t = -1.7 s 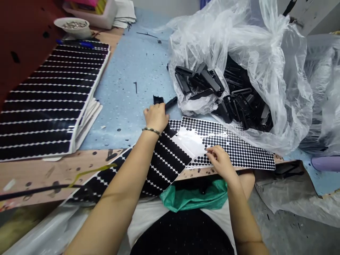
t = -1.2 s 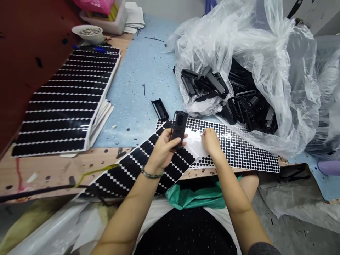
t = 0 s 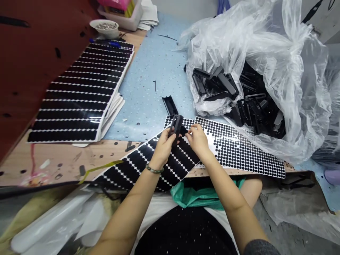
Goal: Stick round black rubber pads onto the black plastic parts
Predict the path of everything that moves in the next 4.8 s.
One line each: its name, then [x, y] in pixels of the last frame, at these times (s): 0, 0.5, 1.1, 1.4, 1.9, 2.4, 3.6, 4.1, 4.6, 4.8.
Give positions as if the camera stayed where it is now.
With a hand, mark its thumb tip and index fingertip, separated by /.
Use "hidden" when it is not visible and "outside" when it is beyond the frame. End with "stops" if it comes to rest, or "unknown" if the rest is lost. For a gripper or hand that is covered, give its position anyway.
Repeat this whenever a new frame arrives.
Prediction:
black plastic part: [176, 127] [189, 136] [193, 139] [193, 143] [194, 143] [194, 143] hidden hidden hidden hidden
black plastic part: [170, 106] [170, 106] [170, 106] [170, 106] [170, 106] [170, 106] [161, 96] [189, 133] [190, 135] [185, 135]
left hand: [176, 132]/[174, 129] [186, 142]/[187, 136] [190, 146]/[191, 139] [191, 147]/[192, 142] [191, 148]/[193, 142] [192, 148]/[194, 141] [170, 104]/[161, 103] [189, 135]/[191, 132] [191, 139]/[191, 135] [184, 137]/[183, 134]
right hand: [186, 134]/[185, 135] [195, 133]/[199, 137] [199, 135]/[201, 139] [202, 136]/[203, 141] [202, 138]/[204, 143] [203, 138]/[206, 131] [210, 138]/[207, 139] [201, 135]/[203, 136] [192, 138]/[195, 141] [188, 135]/[194, 134]

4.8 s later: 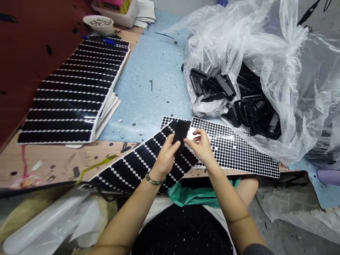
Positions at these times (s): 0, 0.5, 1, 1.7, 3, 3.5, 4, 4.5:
black plastic part: [181, 136] [165, 128] [175, 141] [183, 145] [211, 159] hidden hidden hidden
black plastic part: hidden hidden hidden hidden hidden [218, 96] [215, 109] [215, 108]
left hand: [180, 139]/[179, 135] [171, 130]/[169, 127] [185, 146]/[175, 135] [190, 148]/[180, 137] [211, 158]/[207, 156] [213, 101]/[218, 92] [210, 107]/[214, 106] [214, 114]/[217, 114]
right hand: [184, 136]/[191, 135] [184, 132]/[187, 136] [192, 140]/[196, 145] [197, 143]/[209, 133] [205, 153]/[209, 136] [215, 194]/[208, 181] [225, 167]/[219, 161] [213, 137]/[209, 137]

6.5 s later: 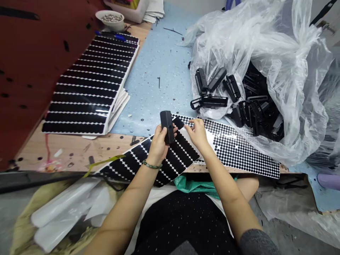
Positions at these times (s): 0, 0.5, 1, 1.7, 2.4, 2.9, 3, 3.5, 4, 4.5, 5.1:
black plastic part: [167, 127] [174, 132] [181, 138] [183, 141] [208, 171] [214, 188] [214, 188] [214, 188] [214, 188] hidden hidden
black plastic part: [215, 102] [215, 102] [215, 102] [215, 102] [215, 102] [206, 102] [200, 114] [202, 136] [199, 138] [164, 127] [170, 131]
left hand: [168, 126]/[169, 124] [177, 135]/[172, 125] [186, 143]/[175, 132] [189, 147]/[177, 137] [207, 126]/[209, 119] [208, 111]/[206, 109] [204, 118]/[202, 117] [203, 141]/[203, 136] [201, 142]/[201, 136] [166, 127]/[164, 126] [178, 136]/[174, 125]
right hand: [184, 126]/[185, 125] [190, 130]/[194, 133] [194, 135]/[198, 141] [197, 139]/[206, 130] [215, 162]/[212, 152] [214, 139]/[212, 139] [212, 136]/[210, 136] [209, 139]/[210, 140] [201, 139]/[204, 142] [177, 125]/[175, 124] [192, 130]/[194, 134]

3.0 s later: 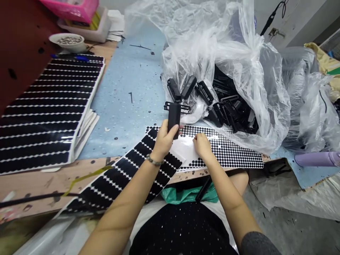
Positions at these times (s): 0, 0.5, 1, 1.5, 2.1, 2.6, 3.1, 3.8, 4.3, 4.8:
black plastic part: [174, 120] [179, 141] [176, 143] [139, 140] [144, 143] [150, 150] [153, 152] [189, 166] hidden hidden
black plastic part: [182, 108] [182, 108] [182, 108] [182, 108] [182, 108] [182, 108] [182, 108] [182, 108] [170, 108] [175, 143]
left hand: [178, 123]/[177, 123] [181, 145]/[181, 141] [179, 147]/[179, 141] [142, 139]/[141, 139] [154, 146]/[149, 136] [164, 152]/[151, 143] [168, 153]/[155, 145] [172, 134]/[173, 125] [172, 118]/[171, 116] [175, 143]/[178, 139]
right hand: [194, 140]/[192, 140] [187, 142]/[189, 143] [179, 144]/[183, 146] [155, 135]/[153, 135] [168, 137]/[171, 140] [167, 145]/[172, 149] [172, 146]/[171, 145] [195, 158]/[193, 149] [198, 142]/[195, 142] [185, 140]/[187, 141]

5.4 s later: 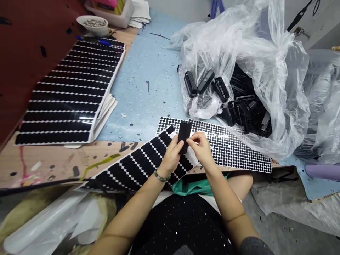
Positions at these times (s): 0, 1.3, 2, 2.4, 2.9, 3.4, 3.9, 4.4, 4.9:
black plastic part: [184, 137] [167, 145] [174, 148] [175, 151] [178, 149] [186, 157] [188, 154] [203, 168] hidden
left hand: [183, 140]/[185, 134] [176, 151]/[168, 138] [187, 154]/[173, 144] [188, 154]/[174, 145] [182, 157]/[175, 141] [195, 151]/[196, 146] [194, 151]/[194, 146] [187, 150]/[192, 141] [183, 155]/[195, 153]
right hand: [185, 139]/[190, 140] [195, 138]/[198, 142] [192, 143]/[195, 150] [193, 144]/[194, 148] [194, 146]/[199, 131] [197, 150]/[191, 146] [198, 148]/[206, 138] [204, 160]/[201, 151] [209, 189]/[205, 180]

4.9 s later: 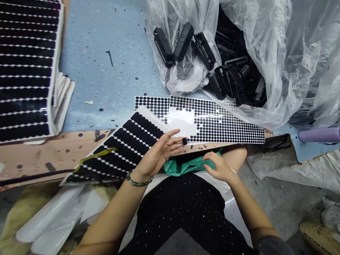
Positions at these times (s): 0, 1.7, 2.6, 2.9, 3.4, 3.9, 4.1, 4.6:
black plastic part: [162, 47] [166, 43] [181, 139] [175, 146] stops
left hand: [164, 134]/[181, 132] [171, 43]/[162, 38] [182, 143]/[183, 135] [175, 150]/[179, 140] [176, 154]/[180, 142] [177, 154]/[180, 143] [179, 153]/[180, 143] [181, 152]/[180, 142]
right hand: [203, 165]/[199, 157] [208, 157]/[203, 159] [192, 130]/[195, 130] [187, 139]/[196, 113] [183, 142]/[192, 119] [184, 141]/[192, 120] [185, 141]/[192, 120] [185, 141]/[198, 117]

